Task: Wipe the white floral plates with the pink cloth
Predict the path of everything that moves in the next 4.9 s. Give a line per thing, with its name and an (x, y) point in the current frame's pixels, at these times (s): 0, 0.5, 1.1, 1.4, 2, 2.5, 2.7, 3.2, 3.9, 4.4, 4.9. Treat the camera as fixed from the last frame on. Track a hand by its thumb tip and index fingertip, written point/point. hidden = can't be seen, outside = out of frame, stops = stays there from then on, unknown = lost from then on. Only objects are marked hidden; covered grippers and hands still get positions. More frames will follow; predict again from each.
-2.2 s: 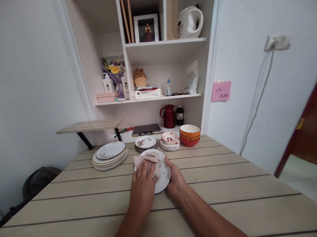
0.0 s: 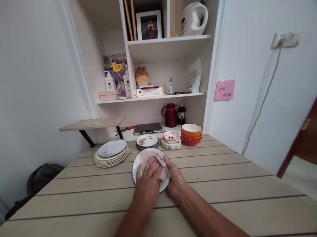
white floral plate: (151, 171) (156, 167) (153, 171) (157, 166) (153, 171) (153, 171) (152, 172) (156, 168) (154, 171) stops
pink cloth: (154, 164) (153, 164) (145, 163) (159, 167) (146, 163) (157, 166) (149, 164) (154, 164) (148, 165) (161, 170) (147, 165)
left hand: (154, 181)/(163, 165) (154, 180)/(161, 166) (149, 175)/(152, 160) (158, 184)/(167, 169) (148, 175)/(152, 161) (156, 186)/(166, 170) (152, 178)/(155, 163) (155, 183)/(162, 167) (153, 179)/(155, 164) (158, 189)/(167, 172) (153, 179)/(154, 164)
right hand: (162, 157)/(153, 159) (168, 154)/(158, 155) (164, 157)/(156, 158) (167, 155)/(159, 158) (163, 158)/(155, 159) (162, 158)/(156, 161) (162, 159)/(155, 160) (165, 157)/(159, 158) (163, 159)/(157, 159) stops

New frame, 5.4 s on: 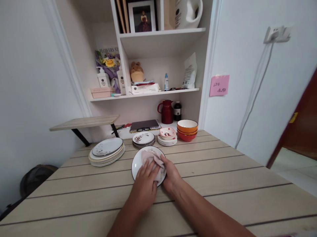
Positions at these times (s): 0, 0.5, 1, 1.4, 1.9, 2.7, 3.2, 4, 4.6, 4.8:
white floral plate: (149, 167) (150, 168) (151, 168) (149, 166) (152, 166) (154, 164) (150, 165) (155, 163) (149, 169) (151, 168)
pink cloth: (154, 164) (155, 166) (141, 164) (154, 163) (146, 163) (147, 164) (156, 165) (154, 168) (140, 164) (144, 164)
left hand: (152, 183)/(159, 167) (161, 180)/(165, 169) (152, 175)/(149, 161) (160, 181)/(163, 165) (154, 177)/(154, 162) (153, 177)/(154, 165) (158, 187)/(165, 166) (164, 183)/(161, 165) (147, 175)/(145, 160) (151, 177)/(149, 162)

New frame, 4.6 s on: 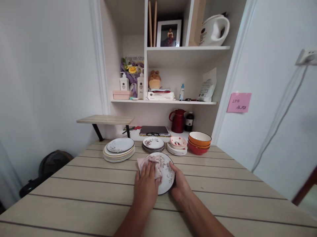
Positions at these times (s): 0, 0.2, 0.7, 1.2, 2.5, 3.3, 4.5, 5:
pink cloth: (150, 167) (153, 168) (152, 167) (160, 169) (161, 170) (156, 169) (154, 169) (160, 171)
left hand: (156, 179)/(154, 164) (159, 182)/(158, 167) (158, 180)/(157, 164) (161, 186)/(166, 169) (160, 184)/(164, 170) (159, 182)/(161, 168) (160, 181)/(159, 167) (160, 185)/(164, 170)

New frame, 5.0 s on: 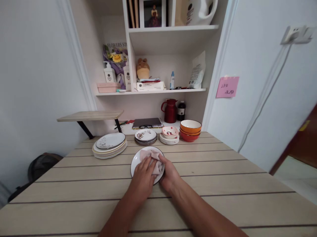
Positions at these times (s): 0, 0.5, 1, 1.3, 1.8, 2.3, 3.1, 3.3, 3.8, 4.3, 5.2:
white floral plate: (148, 166) (148, 168) (146, 166) (147, 156) (151, 152) (152, 157) (154, 158) (157, 159) stops
pink cloth: (152, 162) (149, 164) (147, 163) (148, 154) (151, 151) (150, 155) (154, 156) (148, 163) (154, 164) (155, 153) (152, 164)
left hand: (152, 176)/(156, 161) (141, 162)/(138, 149) (138, 158)/(143, 156) (138, 153)/(143, 150) (144, 147)/(148, 144) (145, 153)/(149, 150) (146, 153)/(152, 151) (148, 152)/(155, 152) (148, 153)/(154, 151) (149, 153)/(155, 152) (149, 151)/(157, 150)
right hand: (158, 155)/(152, 155) (156, 158)/(149, 157) (155, 158)/(149, 158) (151, 148)/(147, 149) (160, 143)/(166, 131) (156, 158)/(150, 147) (163, 161)/(158, 157) (156, 165)/(151, 159) (162, 167)/(158, 164) (163, 158)/(160, 155) (155, 165)/(151, 159)

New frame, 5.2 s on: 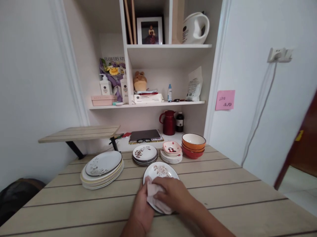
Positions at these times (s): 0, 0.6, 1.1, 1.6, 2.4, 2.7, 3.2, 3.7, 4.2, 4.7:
pink cloth: (156, 196) (158, 203) (164, 189) (159, 177) (164, 185) (154, 198) (166, 197) (164, 183) (157, 184) (154, 196)
right hand: (159, 196)/(154, 187) (161, 204)/(155, 193) (169, 192)/(163, 182) (163, 182)/(157, 170) (167, 186)/(163, 177) (157, 199)/(153, 190) (167, 200)/(162, 188) (167, 185)/(163, 176) (160, 188)/(157, 178) (158, 198)/(152, 188)

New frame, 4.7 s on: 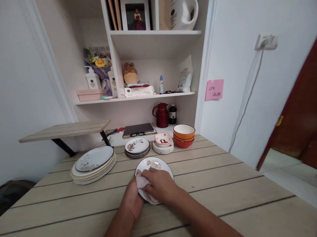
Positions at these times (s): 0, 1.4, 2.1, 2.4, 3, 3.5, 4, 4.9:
pink cloth: (144, 185) (146, 182) (146, 182) (155, 177) (154, 173) (147, 181) (147, 185) (145, 181)
right hand: (148, 187)/(142, 178) (149, 187)/(146, 177) (148, 187)/(145, 177) (156, 180)/(154, 170) (154, 177)/(154, 170) (147, 184)/(147, 175) (151, 190)/(147, 181) (148, 185)/(144, 176)

